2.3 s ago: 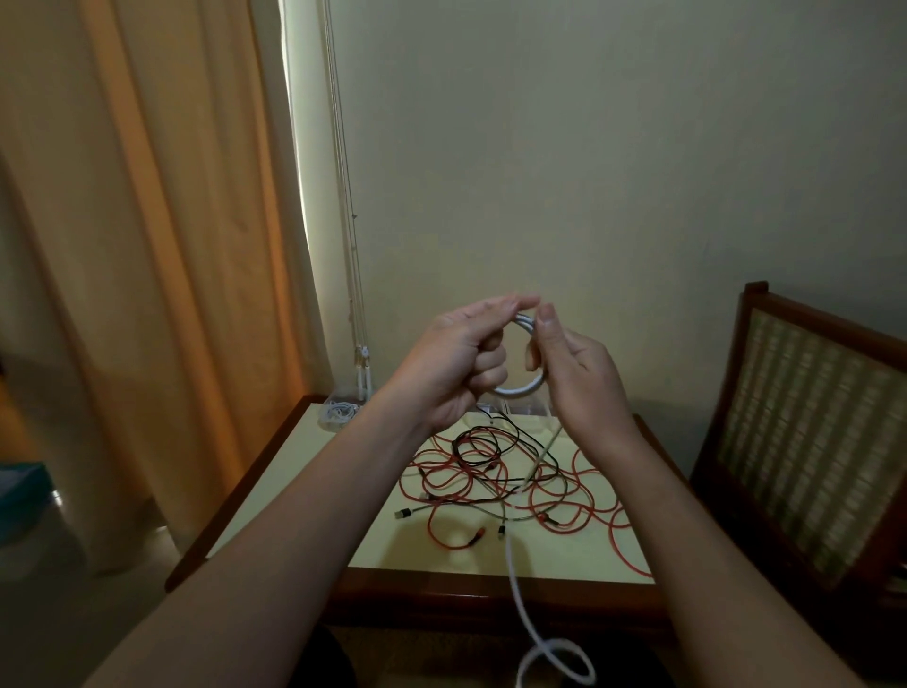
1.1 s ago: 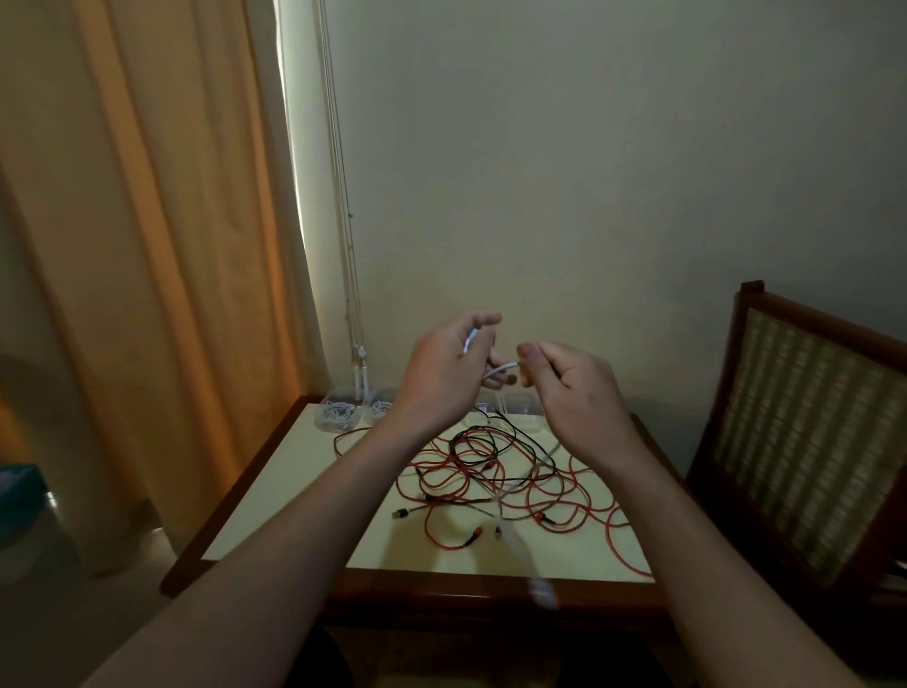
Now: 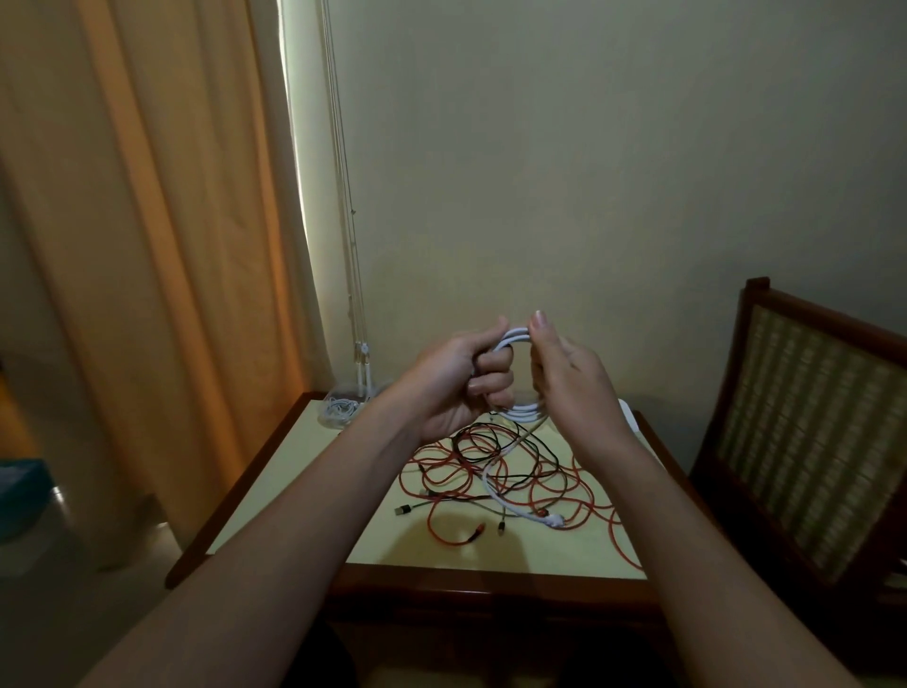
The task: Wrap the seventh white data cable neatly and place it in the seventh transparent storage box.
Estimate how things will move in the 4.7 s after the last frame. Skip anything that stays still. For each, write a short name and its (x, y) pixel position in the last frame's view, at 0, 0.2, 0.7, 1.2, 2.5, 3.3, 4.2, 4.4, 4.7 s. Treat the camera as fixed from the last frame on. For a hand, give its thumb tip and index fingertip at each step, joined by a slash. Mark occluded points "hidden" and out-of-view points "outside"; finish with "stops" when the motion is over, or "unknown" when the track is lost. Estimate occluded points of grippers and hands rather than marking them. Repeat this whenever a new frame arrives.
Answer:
white data cable: (519, 374) (515, 374) (452, 339) (447, 336) (505, 402) (521, 401) (515, 409) (503, 406) (477, 411)
left hand: (508, 320)/(514, 341) (508, 313)/(513, 330) (422, 289)/(448, 293) (422, 308)/(438, 296) (513, 353)/(530, 363) (521, 355)/(546, 357) (525, 362)/(541, 354) (514, 357)/(531, 357) (479, 361)/(494, 365)
right hand: (537, 313)/(543, 369) (530, 312)/(522, 368) (565, 380)/(542, 394) (558, 406)/(549, 413) (545, 376)/(524, 374) (540, 369)/(541, 377) (492, 430)/(490, 395) (497, 423)/(498, 415) (523, 428)/(519, 443)

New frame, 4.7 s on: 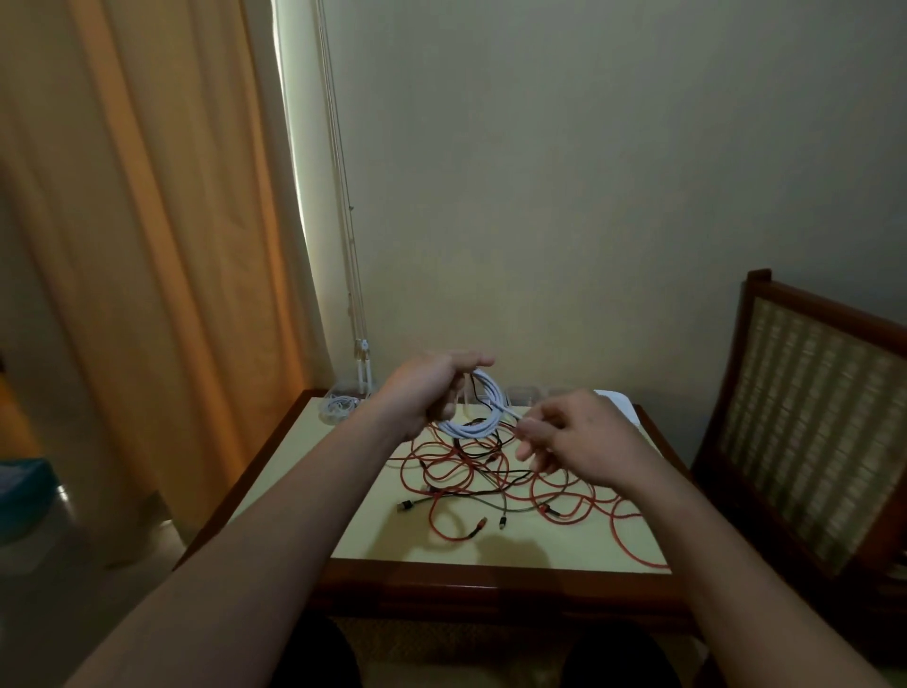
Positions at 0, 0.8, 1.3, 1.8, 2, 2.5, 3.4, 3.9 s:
white data cable: (476, 406) (509, 383) (514, 387) (511, 399) (514, 401) (507, 400) (532, 404) (518, 406)
left hand: (477, 356)/(493, 360) (503, 328)/(514, 335) (512, 334)/(524, 345) (515, 344)/(527, 352) (517, 351)/(528, 355) (504, 346)/(517, 351) (507, 388)/(526, 424) (509, 375)/(530, 398)
right hand: (522, 422)/(518, 438) (541, 393)/(534, 386) (523, 396)/(519, 389) (529, 380)/(505, 390) (510, 402)/(506, 405) (526, 411)/(514, 410) (565, 397)/(556, 365) (536, 401)/(539, 370)

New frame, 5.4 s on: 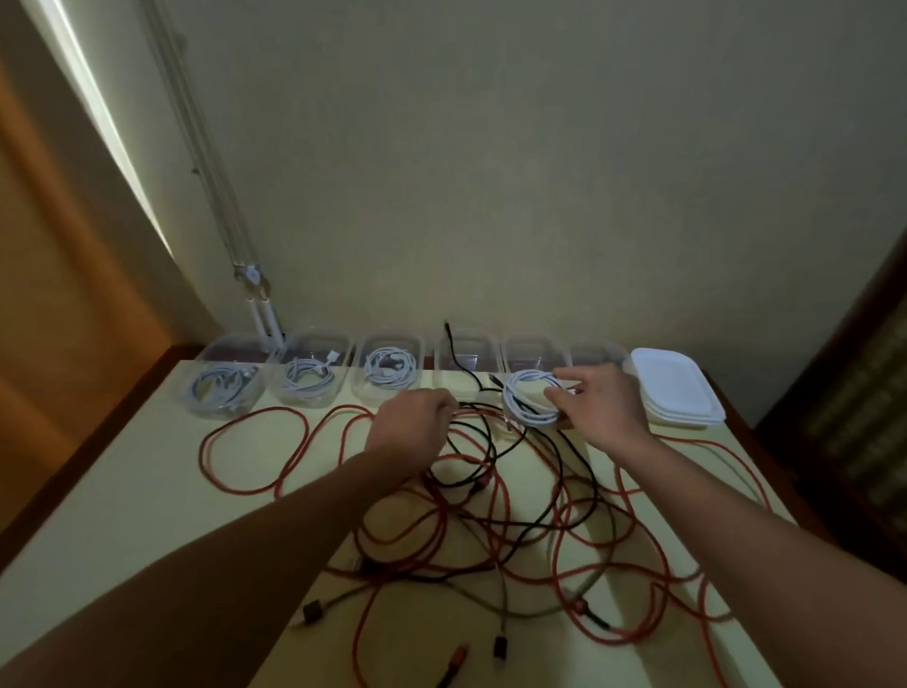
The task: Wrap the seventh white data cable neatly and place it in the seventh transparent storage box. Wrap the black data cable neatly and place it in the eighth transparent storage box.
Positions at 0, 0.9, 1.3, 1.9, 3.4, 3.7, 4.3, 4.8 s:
white data cable: (533, 396) (527, 354) (532, 347) (485, 355) (463, 374) stops
black data cable: (468, 447) (459, 449) (457, 437) (469, 448) (471, 449) (471, 449) (471, 449) (503, 447)
black data cable: (553, 496) (553, 496) (553, 496) (553, 496) (553, 496) (531, 492) (583, 399) (667, 440)
left hand: (449, 400)/(454, 405) (469, 348)/(468, 354) (461, 350)/(463, 349) (439, 450)/(450, 430) (444, 452)/(447, 434) (471, 525)/(469, 492) (538, 473)/(505, 433) (537, 423)/(525, 443)
right hand: (543, 389)/(549, 372) (540, 353)/(542, 339) (543, 347)/(551, 335) (493, 343)/(501, 338) (525, 484)/(513, 456) (554, 447)/(537, 442) (675, 228)/(674, 231) (758, 298)/(750, 296)

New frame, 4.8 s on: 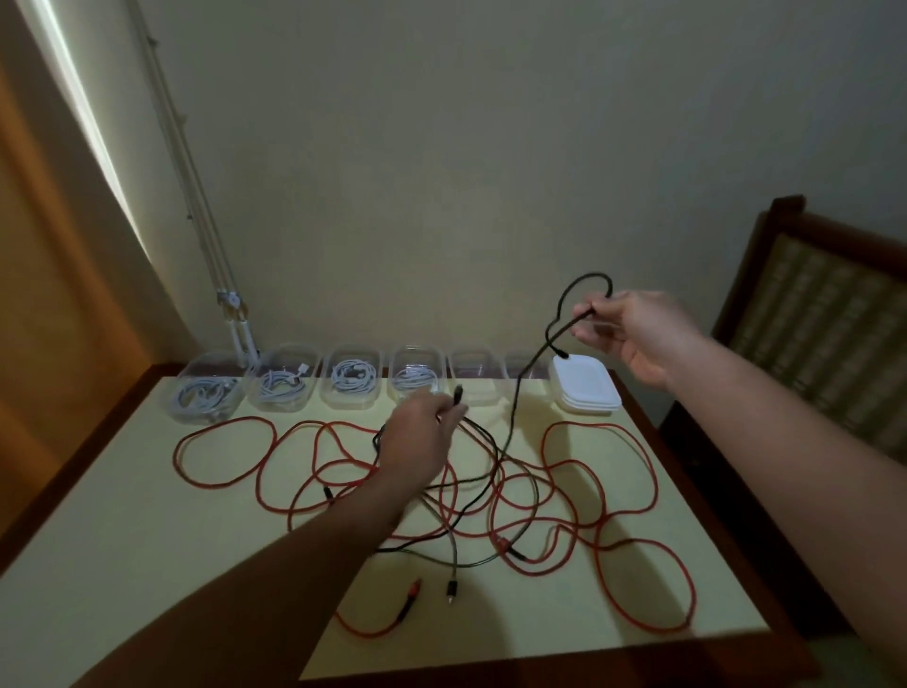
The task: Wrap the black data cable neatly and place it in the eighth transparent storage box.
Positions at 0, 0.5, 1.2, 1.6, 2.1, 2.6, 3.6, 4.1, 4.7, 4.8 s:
black data cable: (446, 433) (444, 379) (470, 355) (450, 371) (447, 364) (474, 356) (495, 363) (489, 368) stops
black data cable: (522, 390) (518, 518) stops
left hand: (463, 403)/(456, 419) (462, 240)/(462, 267) (466, 412)/(464, 415) (460, 312)/(453, 332) (447, 234)/(449, 248) (470, 358)/(476, 361) (474, 358)/(481, 348) (471, 352)/(480, 351) (452, 354)/(428, 368) (453, 353)/(427, 370)
right hand: (594, 308)/(587, 306) (445, 377)/(470, 347) (521, 265)/(504, 278) (507, 328)/(499, 346) (442, 348)/(446, 363) (492, 264)/(488, 269) (548, 272)/(537, 292) (477, 344)/(485, 358) (481, 338)/(483, 351) (490, 330)/(489, 345)

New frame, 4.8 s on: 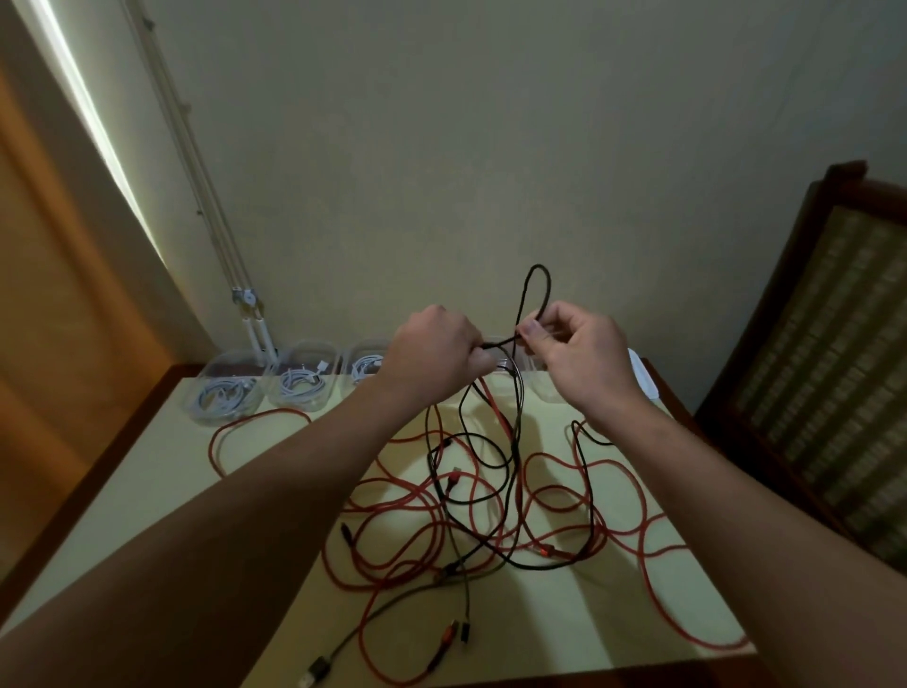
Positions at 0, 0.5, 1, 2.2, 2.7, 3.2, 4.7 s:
black data cable: (516, 355) (577, 322) (590, 325) (556, 288) (527, 306) (522, 243) hidden
left hand: (483, 349)/(456, 368) (432, 379)/(424, 391) (502, 372)/(498, 383) (539, 276)/(535, 289) (445, 292)/(461, 296) (336, 225)/(354, 194) unknown
right hand: (524, 323)/(524, 340) (664, 252)/(664, 267) (643, 265)/(640, 273) (568, 272)/(558, 307) (612, 308)/(611, 340) (740, 298)/(746, 328) unknown

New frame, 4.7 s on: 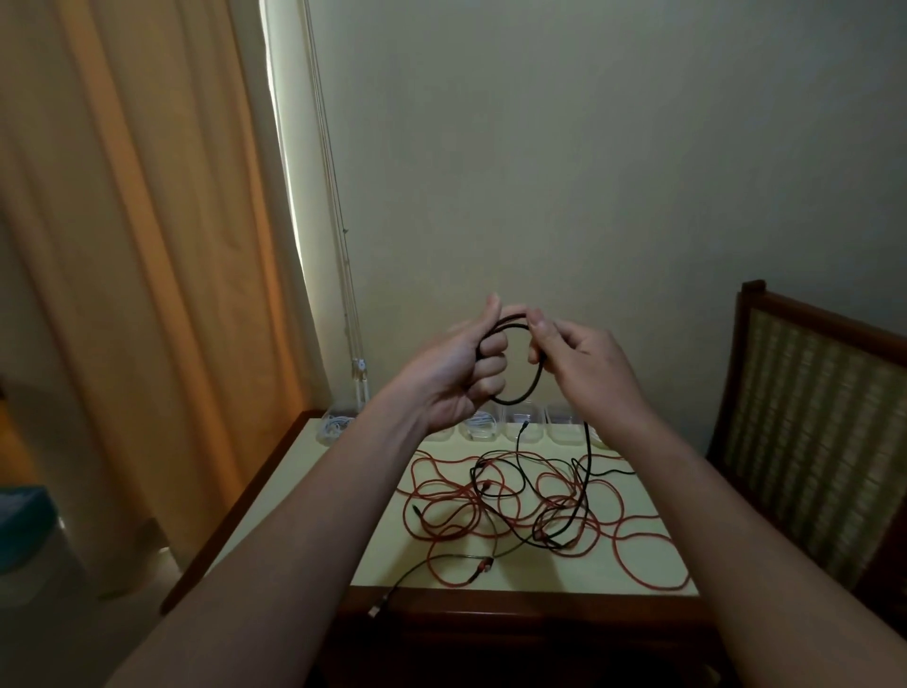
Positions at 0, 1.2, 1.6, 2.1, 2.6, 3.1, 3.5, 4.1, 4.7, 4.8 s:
black data cable: (513, 360) (491, 371) (497, 375) (505, 363) (477, 332) (425, 328) (489, 357) (518, 374) (515, 386) (515, 387)
left hand: (499, 298)/(530, 317) (438, 306)/(444, 292) (493, 340)/(522, 333) (497, 325)/(525, 317) (453, 297)/(473, 295) (388, 316)/(406, 293) (467, 327)/(481, 316) (505, 308)/(529, 315) (518, 325)/(531, 335) (514, 325)/(530, 329)
right hand: (535, 308)/(537, 363) (530, 355)/(536, 377) (525, 320)/(529, 348) (525, 312)/(509, 359) (541, 323)/(540, 358) (547, 367)/(551, 381) (503, 349)/(515, 378) (523, 306)/(517, 369) (518, 306)/(525, 358) (516, 307)/(530, 358)

